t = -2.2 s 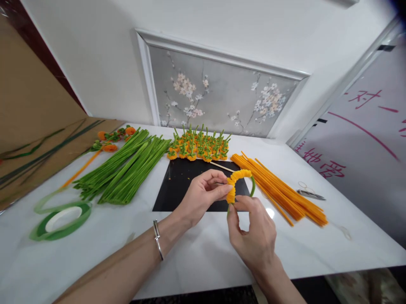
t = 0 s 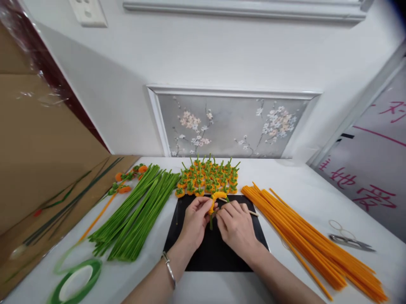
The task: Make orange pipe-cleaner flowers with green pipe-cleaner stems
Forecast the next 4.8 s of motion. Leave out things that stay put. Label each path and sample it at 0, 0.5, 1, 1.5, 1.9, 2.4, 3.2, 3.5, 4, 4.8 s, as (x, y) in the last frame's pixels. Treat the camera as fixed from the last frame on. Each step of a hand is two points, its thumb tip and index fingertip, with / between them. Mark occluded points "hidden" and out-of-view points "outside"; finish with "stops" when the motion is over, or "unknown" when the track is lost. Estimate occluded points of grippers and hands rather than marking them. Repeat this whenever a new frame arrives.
orange pipe-cleaner flower with green stem: (216, 199) (222, 208) (218, 209) (225, 217) (221, 218) (219, 221) (224, 225) (220, 218) (221, 220) (217, 218)
left hand: (214, 200)/(211, 201) (222, 208)/(222, 207) (222, 212)/(223, 209) (225, 213)/(225, 212) (222, 213)/(221, 207) (213, 202)/(226, 214) (229, 222)/(233, 223) (222, 212)/(226, 210) (222, 213)/(221, 214) (222, 224)/(226, 215)
right hand: (219, 214)/(220, 220) (228, 205)/(225, 202) (224, 209)/(222, 213) (230, 202)/(232, 208) (239, 200)/(239, 201) (228, 215)/(225, 218) (236, 210)/(237, 214) (238, 208)/(239, 213) (230, 219)/(225, 211) (237, 214)/(234, 218)

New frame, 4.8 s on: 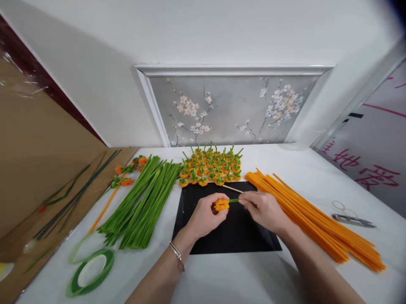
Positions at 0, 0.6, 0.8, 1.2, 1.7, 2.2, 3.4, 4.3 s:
left hand: (226, 210)/(230, 201) (232, 210)/(232, 196) (229, 207)/(227, 191) (231, 211)/(228, 188) (224, 199)/(226, 192) (224, 197)/(224, 194) (231, 212)/(232, 199) (226, 206)/(231, 196)
right hand: (241, 200)/(238, 204) (239, 202)/(232, 199) (233, 202)/(225, 200) (229, 201)/(227, 201) (233, 197)/(232, 200) (232, 197)/(231, 201) (230, 204)/(228, 203) (231, 208)/(226, 196)

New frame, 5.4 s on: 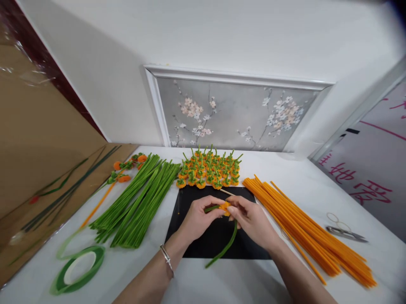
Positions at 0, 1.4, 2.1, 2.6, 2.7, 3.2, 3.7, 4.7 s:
left hand: (225, 210)/(227, 206) (224, 204)/(225, 205) (228, 211)/(228, 202) (225, 209)/(223, 199) (225, 207)/(222, 199) (222, 204)/(223, 195) (221, 203)/(219, 197) (225, 211)/(225, 196)
right hand: (229, 208)/(224, 204) (231, 206)/(226, 199) (232, 208)/(226, 204) (230, 205)/(225, 199) (230, 205)/(226, 198) (230, 204)/(227, 200) (244, 198)/(233, 191) (242, 204)/(232, 200)

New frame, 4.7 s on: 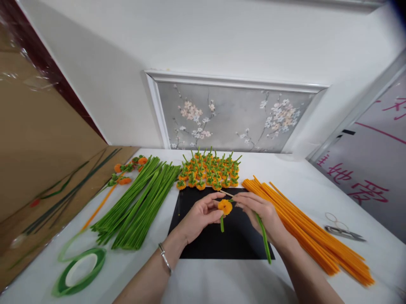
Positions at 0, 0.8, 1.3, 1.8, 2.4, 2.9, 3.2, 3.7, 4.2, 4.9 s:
orange pipe-cleaner flower with green stem: (225, 207) (220, 204) (221, 205) (222, 207) (226, 213) (225, 211) (218, 199) (221, 203) (223, 206) (213, 199)
left hand: (225, 211)/(225, 197) (228, 212)/(224, 196) (229, 211)/(222, 194) (229, 212)/(228, 198) (229, 212)/(233, 205) (229, 208)/(231, 205) (225, 204)/(223, 196) (226, 210)/(221, 193) (227, 213)/(224, 195) (221, 207)/(219, 196)
right hand: (241, 204)/(232, 200) (227, 216)/(229, 226) (232, 218)/(233, 231) (239, 205)/(233, 203) (235, 207)/(230, 210) (236, 204)/(230, 204) (226, 212)/(224, 215) (228, 219)/(224, 225) (233, 221)/(235, 233) (224, 224)/(229, 228)

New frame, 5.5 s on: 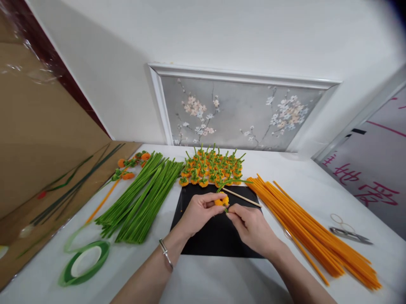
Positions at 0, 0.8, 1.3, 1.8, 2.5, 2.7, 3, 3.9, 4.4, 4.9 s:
left hand: (226, 208)/(228, 197) (221, 203)/(225, 197) (224, 209)/(228, 204) (225, 211)/(224, 196) (228, 205)/(223, 197) (229, 204)/(222, 197) (230, 206)/(223, 200) (231, 210)/(230, 201) (220, 205)/(221, 201) (223, 205)/(223, 197)
right hand: (231, 213)/(230, 221) (234, 212)/(236, 220) (241, 204)/(240, 211) (233, 208)/(230, 203) (235, 206)/(229, 209) (235, 205)/(229, 207) (236, 205)/(232, 200) (242, 201)/(234, 203) (239, 206)/(233, 197) (239, 208)/(227, 205)

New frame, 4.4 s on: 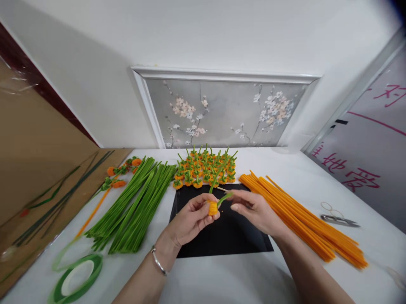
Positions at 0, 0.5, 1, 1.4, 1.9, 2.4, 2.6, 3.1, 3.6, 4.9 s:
orange pipe-cleaner flower with green stem: (213, 208) (216, 205) (221, 207) (214, 198) (220, 203) (224, 207) (220, 205) (227, 216) (224, 209) (221, 204)
left hand: (213, 206)/(214, 202) (216, 206)/(215, 197) (223, 206)/(224, 199) (212, 195)/(214, 188) (224, 202)/(223, 194) (222, 201)/(226, 194) (228, 213)/(226, 193) (232, 224)/(230, 198) (228, 208)/(226, 206) (219, 202)/(221, 196)
right hand: (233, 205)/(226, 197) (232, 207)/(220, 206) (231, 208)/(227, 217) (234, 201)/(225, 197) (229, 205)/(228, 208) (230, 200)/(232, 200) (242, 193)/(239, 189) (237, 201)/(225, 196) (235, 202)/(227, 201) (232, 202)/(228, 203)

